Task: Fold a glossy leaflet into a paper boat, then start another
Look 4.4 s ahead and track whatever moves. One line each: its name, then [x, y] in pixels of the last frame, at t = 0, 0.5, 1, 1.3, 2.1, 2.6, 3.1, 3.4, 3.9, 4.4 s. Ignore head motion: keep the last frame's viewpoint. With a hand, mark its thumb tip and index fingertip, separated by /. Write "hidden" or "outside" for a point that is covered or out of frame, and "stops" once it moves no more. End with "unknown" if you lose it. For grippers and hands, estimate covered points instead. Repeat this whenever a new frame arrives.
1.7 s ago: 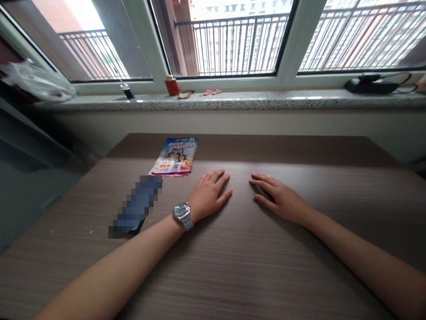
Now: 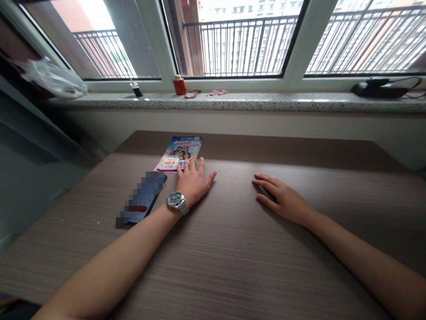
colorful glossy leaflet: [181, 153] [198, 157] [226, 162] [237, 167] [255, 189] [252, 208] [249, 201] stops
left hand: [215, 173]/[203, 158] [224, 180]/[217, 167] [239, 201]/[240, 183] [239, 209]/[248, 192] [249, 245]/[264, 228] [237, 205]/[246, 186] [238, 207]/[240, 186] [240, 209]/[238, 186] [237, 200]/[236, 179] unknown
right hand: [260, 197]/[252, 183] [259, 196]/[252, 183] [259, 196]/[251, 184] [262, 192]/[255, 180] [259, 194]/[253, 180] [257, 209]/[245, 192] [256, 206]/[245, 187] [252, 208]/[244, 185] unknown

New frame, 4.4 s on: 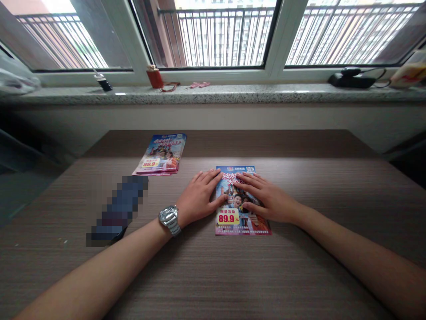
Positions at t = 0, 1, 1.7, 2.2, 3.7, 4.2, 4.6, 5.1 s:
right hand: [244, 206]/[233, 184] [250, 200]/[240, 187] [260, 222]/[248, 205] [260, 222]/[247, 205] [264, 231]/[252, 211] [264, 233]/[251, 212] [263, 225]/[253, 213] [264, 234]/[253, 214]

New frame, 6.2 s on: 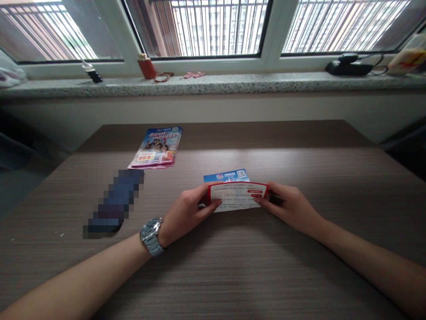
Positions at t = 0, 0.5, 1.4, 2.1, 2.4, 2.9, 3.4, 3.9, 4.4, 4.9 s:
left hand: [218, 203]/[222, 188] [219, 204]/[223, 183] [219, 203]/[224, 186] [218, 201]/[223, 183] [218, 200]/[223, 182] [221, 190]/[222, 178] [219, 193]/[217, 181] [217, 188]/[221, 180] [214, 185]/[220, 177] [214, 185]/[219, 178]
right hand: [257, 200]/[256, 197] [255, 198]/[251, 181] [254, 201]/[246, 186] [252, 198]/[246, 186] [252, 197]/[245, 186] [251, 195]/[245, 186] [250, 195]/[244, 185] [246, 192]/[240, 174] [243, 188]/[239, 174] [244, 188]/[240, 174]

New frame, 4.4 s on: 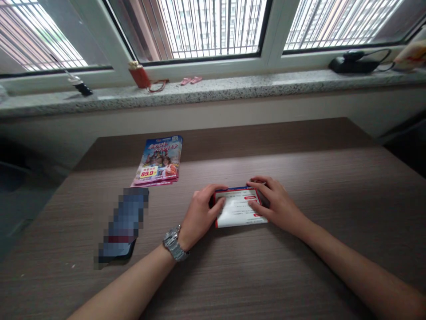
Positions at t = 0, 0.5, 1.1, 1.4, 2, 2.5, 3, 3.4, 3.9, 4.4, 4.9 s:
right hand: [252, 201]/[246, 186] [253, 200]/[248, 187] [256, 196]/[250, 190] [256, 195]/[250, 190] [256, 194]/[248, 189] [257, 195]/[250, 189] [257, 196]/[252, 188] [257, 196]/[252, 189] stops

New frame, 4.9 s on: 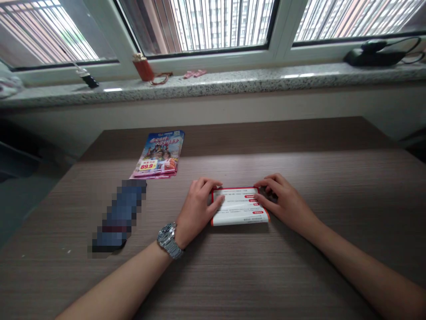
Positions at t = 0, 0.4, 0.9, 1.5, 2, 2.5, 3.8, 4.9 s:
left hand: [222, 197]/[223, 188] [222, 197]/[223, 189] [222, 197]/[224, 190] [222, 197]/[223, 193] [222, 197]/[223, 193] [223, 197]/[227, 190] [224, 198]/[232, 194] [224, 198]/[232, 193]
right hand: [258, 194]/[254, 190] [258, 196]/[255, 190] [258, 194]/[255, 191] [257, 194]/[255, 191] [257, 195]/[255, 192] [257, 195]/[254, 191] [244, 231]/[234, 203] [243, 242]/[229, 213]

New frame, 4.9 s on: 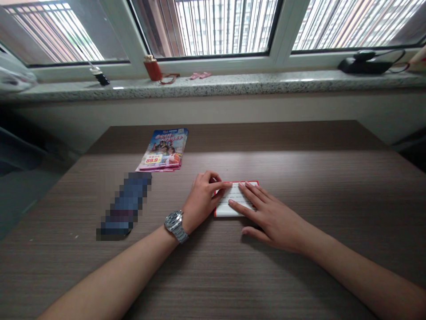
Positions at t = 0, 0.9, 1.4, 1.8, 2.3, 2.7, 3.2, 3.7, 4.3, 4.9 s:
colorful glossy leaflet: [240, 199] [240, 199] [242, 200] [240, 200] [240, 201] [239, 201] [232, 187] [233, 191] stops
left hand: [225, 191]/[233, 186] [226, 191]/[233, 186] [226, 191]/[232, 182] [228, 244]/[235, 216] [204, 237]/[221, 219] [211, 240]/[221, 222] [234, 238]/[239, 214] [241, 205]/[238, 189] [243, 213]/[242, 184] [244, 213]/[242, 184]
right hand: [243, 231]/[230, 204] [243, 246]/[231, 204] [243, 245]/[231, 203] [243, 245]/[232, 202] [243, 246]/[231, 202] [244, 242]/[232, 204] [249, 213]/[239, 196] [254, 206]/[243, 202] [252, 201]/[250, 203] [250, 181]/[249, 184]

